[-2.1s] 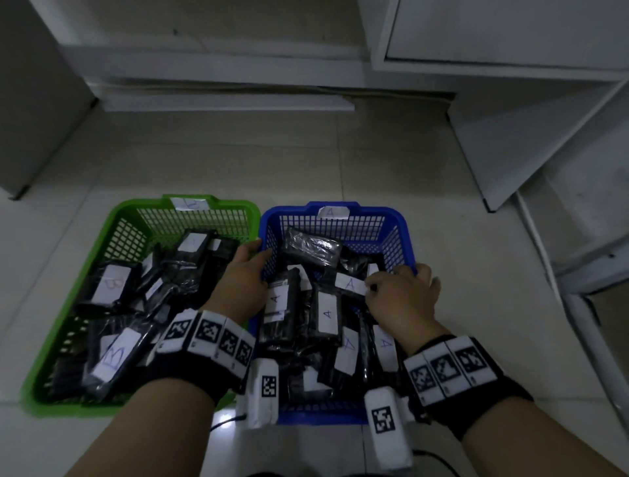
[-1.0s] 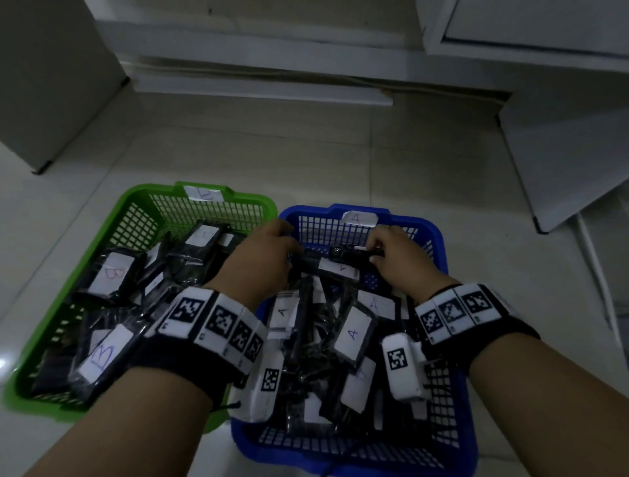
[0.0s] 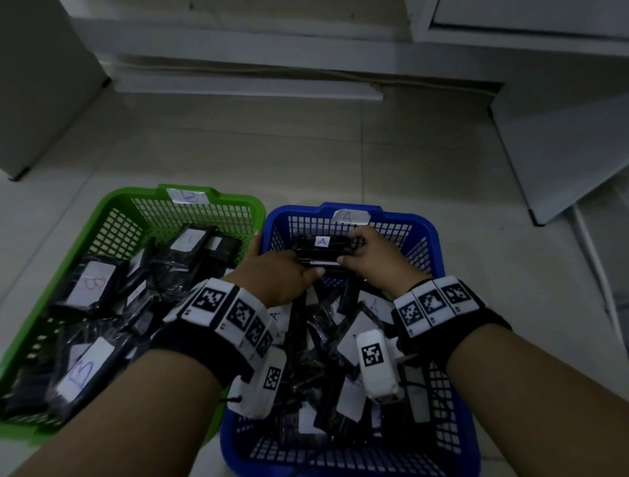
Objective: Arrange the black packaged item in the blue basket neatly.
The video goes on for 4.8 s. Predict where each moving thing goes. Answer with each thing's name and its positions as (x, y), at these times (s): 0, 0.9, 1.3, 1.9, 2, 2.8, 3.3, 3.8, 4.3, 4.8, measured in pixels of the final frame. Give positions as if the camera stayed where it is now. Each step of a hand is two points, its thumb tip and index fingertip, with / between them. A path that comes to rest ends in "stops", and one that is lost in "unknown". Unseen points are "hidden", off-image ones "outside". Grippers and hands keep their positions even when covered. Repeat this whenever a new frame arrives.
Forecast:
black packet with white A label: (322, 264) (320, 263) (321, 262) (334, 245) (335, 244) (324, 245) (324, 249) (319, 249) stops
black packet with white A label: (375, 305) (375, 305) (375, 305) (375, 305) (375, 305) (375, 305) (381, 299) (370, 273) (360, 271) (378, 242)
left hand: (324, 268)/(315, 274) (331, 278)/(327, 285) (312, 304)/(305, 292) (311, 255)/(318, 238) (309, 257)/(313, 237) (304, 249)/(300, 228) (310, 255)/(316, 245) (319, 301)/(317, 272) (317, 306)/(316, 275) (324, 300)/(319, 269)
right hand: (335, 259)/(344, 239) (343, 262)/(329, 256) (351, 265)/(331, 259) (354, 227)/(343, 233) (358, 240)/(357, 227) (354, 256)/(347, 243) (363, 289)/(367, 276) (375, 263)/(383, 258) (365, 287)/(376, 263) (386, 244)/(391, 230)

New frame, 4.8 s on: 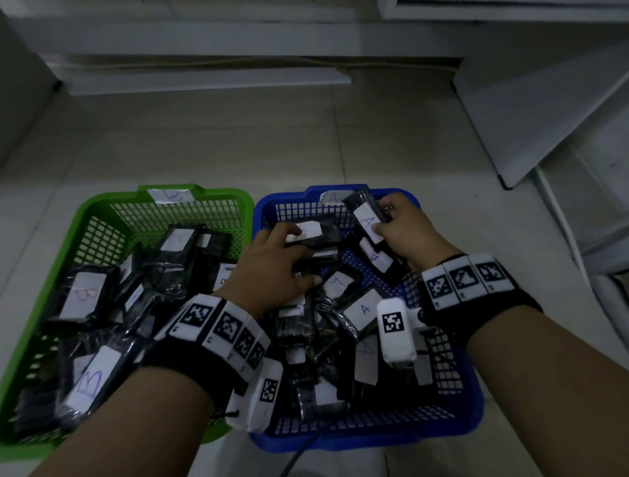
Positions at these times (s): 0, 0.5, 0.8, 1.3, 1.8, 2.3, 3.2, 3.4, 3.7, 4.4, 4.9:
black packet with white A label: (368, 218) (360, 249) (361, 251) (362, 252) (361, 243) (359, 244) (375, 245) (358, 240) stops
black packet with A label over barcode: (293, 311) (293, 311) (293, 311) hidden hidden hidden (306, 290) (311, 274) (302, 252) (298, 246) (305, 249)
black packet with white A label: (337, 285) (337, 285) (337, 285) (337, 285) (337, 285) (337, 285) (337, 285) (337, 285) (337, 285) (334, 291) (370, 275)
left hand: (324, 279)/(313, 252) (321, 277)/(312, 254) (321, 281)/(314, 250) (324, 285)/(317, 256) (325, 288)/(318, 254) (327, 286)/(300, 256) (304, 250)/(310, 247) (307, 255)/(305, 228) (300, 259)/(294, 224) (287, 249)/(284, 231) (294, 260)/(293, 234)
right hand: (375, 220)/(377, 206) (369, 261)/(377, 228) (377, 260)/(366, 224) (392, 266)/(381, 257) (357, 267)/(345, 254) (345, 262)/(344, 259) (382, 253)/(386, 230) (370, 259)/(361, 237) (381, 264)/(376, 247) (317, 305)/(321, 281) (383, 258)/(370, 257)

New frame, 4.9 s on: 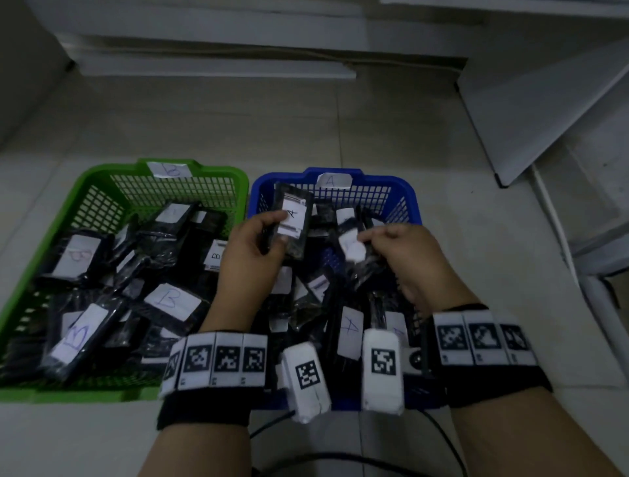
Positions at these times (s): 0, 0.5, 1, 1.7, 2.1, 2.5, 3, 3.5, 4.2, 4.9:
black packet with A label over barcode: (292, 218) (307, 224) (335, 232) (347, 222) (355, 220) (356, 222) (360, 226) stops
black packet with white A label: (356, 252) (365, 226) (376, 231) (382, 228) (387, 230) (388, 232) (393, 241) stops
black packet with white A label: (349, 332) (349, 332) (349, 332) (349, 332) (349, 332) (349, 332) (349, 332) (337, 351) (338, 309) (339, 316)
black packet with small white label: hidden hidden hidden hidden hidden hidden hidden hidden (288, 256) (282, 235)
left hand: (283, 233)/(284, 208) (302, 245)/(302, 216) (329, 256)/(331, 221) (339, 237)/(329, 212) (352, 243)/(350, 214) (356, 247)/(350, 222) (321, 283)/(330, 273) (338, 328)/(341, 306) (264, 252)/(277, 244) (264, 266)/(277, 236)
right hand: (371, 238)/(358, 235) (357, 239)/(351, 229) (362, 301)/(356, 277) (384, 264)/(376, 246) (385, 260)/(381, 241) (381, 270)/(379, 253) (375, 332)/(362, 292) (367, 328)/(360, 296) (334, 279)/(338, 264) (285, 265)/(295, 236)

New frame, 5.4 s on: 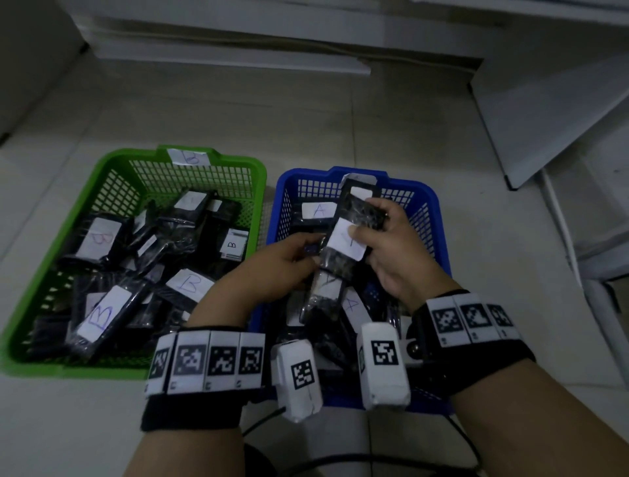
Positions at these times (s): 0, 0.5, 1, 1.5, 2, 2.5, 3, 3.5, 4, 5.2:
black packet with white A label: (347, 241) (349, 264) (346, 228) (352, 194) (394, 223) (395, 212) (396, 224) stops
black packet with white A label: (355, 311) (355, 311) (355, 311) (355, 311) (355, 311) (355, 311) (348, 305) (348, 256) (351, 225) (341, 269)
black packet with small white label: (358, 196) (328, 214) (311, 207) (325, 217) stops
black packet with white label: hidden hidden hidden hidden hidden hidden hidden (307, 257) (317, 239) (315, 239)
left hand: (319, 259)/(327, 235) (310, 232)/(302, 188) (287, 234)/(308, 206) (294, 242)/(316, 206) (303, 242)/(318, 205) (313, 253)/(326, 246) (300, 237)/(319, 236) (311, 241)/(309, 219) (307, 219)/(326, 201) (277, 230)/(301, 209)
right hand: (347, 232)/(362, 203) (339, 247)/(335, 210) (334, 222)/(321, 198) (365, 179)/(357, 172) (409, 219)/(399, 212) (361, 244)/(354, 241) (327, 311)/(342, 273) (331, 261)/(328, 238) (333, 218)/(333, 194) (321, 267)/(317, 233)

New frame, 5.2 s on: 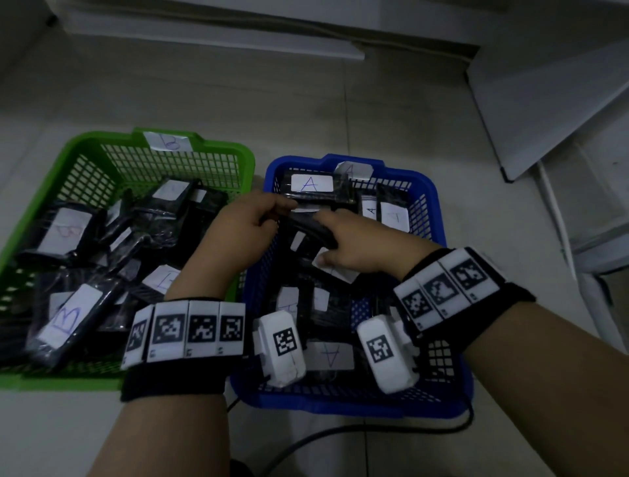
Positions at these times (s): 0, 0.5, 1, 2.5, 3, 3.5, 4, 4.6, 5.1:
black packet with white A label: (316, 184) (316, 184) (316, 184) (309, 208) (310, 191) (314, 183) (328, 183) stops
black packet with white A label: (335, 265) (316, 251) (313, 242) (316, 240) (317, 237) stops
black packet with white label: (308, 232) hidden hidden hidden hidden (323, 253) (321, 252) (337, 254) (337, 254)
black packet with white A label: (409, 328) (409, 328) (409, 328) (409, 328) (409, 328) (409, 328) (409, 328) (414, 353) (411, 331)
left hand: (267, 222)/(292, 199) (273, 228)/(299, 219) (276, 234)/(300, 225) (279, 234)/(302, 247) (282, 234)/(307, 246) (286, 247)/(313, 249) (288, 247)/(309, 247) (319, 331)/(298, 273) (309, 334)/(309, 275)
right hand: (314, 262)/(309, 226) (306, 249)/(312, 218) (322, 262)/(305, 228) (327, 215)/(314, 205) (338, 198)/(324, 176) (333, 200)/(326, 184) (355, 241)/(332, 238) (365, 348)/(370, 292) (364, 351)/(372, 271)

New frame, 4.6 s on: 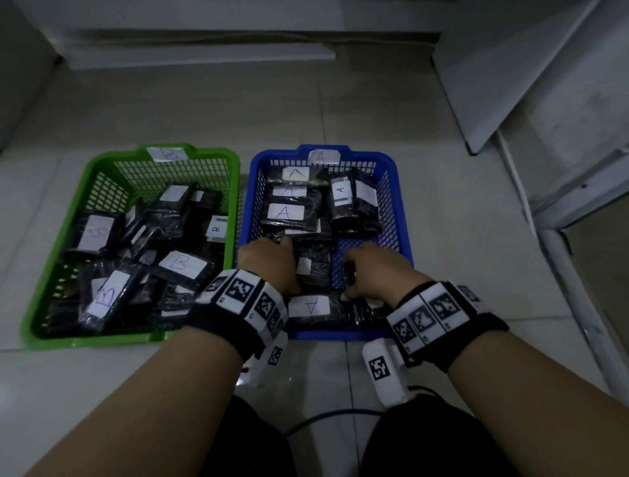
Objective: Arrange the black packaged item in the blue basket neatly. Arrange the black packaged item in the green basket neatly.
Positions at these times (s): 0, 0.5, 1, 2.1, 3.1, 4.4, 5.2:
black packet with white A label: hidden hidden (275, 234) (300, 262) (303, 263) hidden hidden
black packet with small white label: (311, 267) (313, 266) (292, 266) hidden hidden hidden hidden
black packet with white A label: (362, 290) (349, 270) (325, 264) hidden hidden hidden hidden
black packet with small white tag: (205, 198) (205, 198) (205, 198) (205, 198) (205, 198) (187, 182) (209, 197)
black packet with white B label: (132, 215) (132, 215) (132, 215) (132, 215) (132, 215) (144, 194) (169, 204)
left hand: (302, 292)/(282, 250) (294, 295)/(292, 250) (266, 264)/(249, 212) (280, 273)/(283, 255) (264, 253)/(257, 228) (168, 220)/(177, 213) (197, 221)/(182, 201)
right hand: (340, 303)/(344, 260) (337, 302)/(341, 241) (333, 291)/(323, 251) (364, 288)/(351, 283) (327, 350)/(298, 325) (206, 195)/(200, 192) (219, 218)/(223, 190)

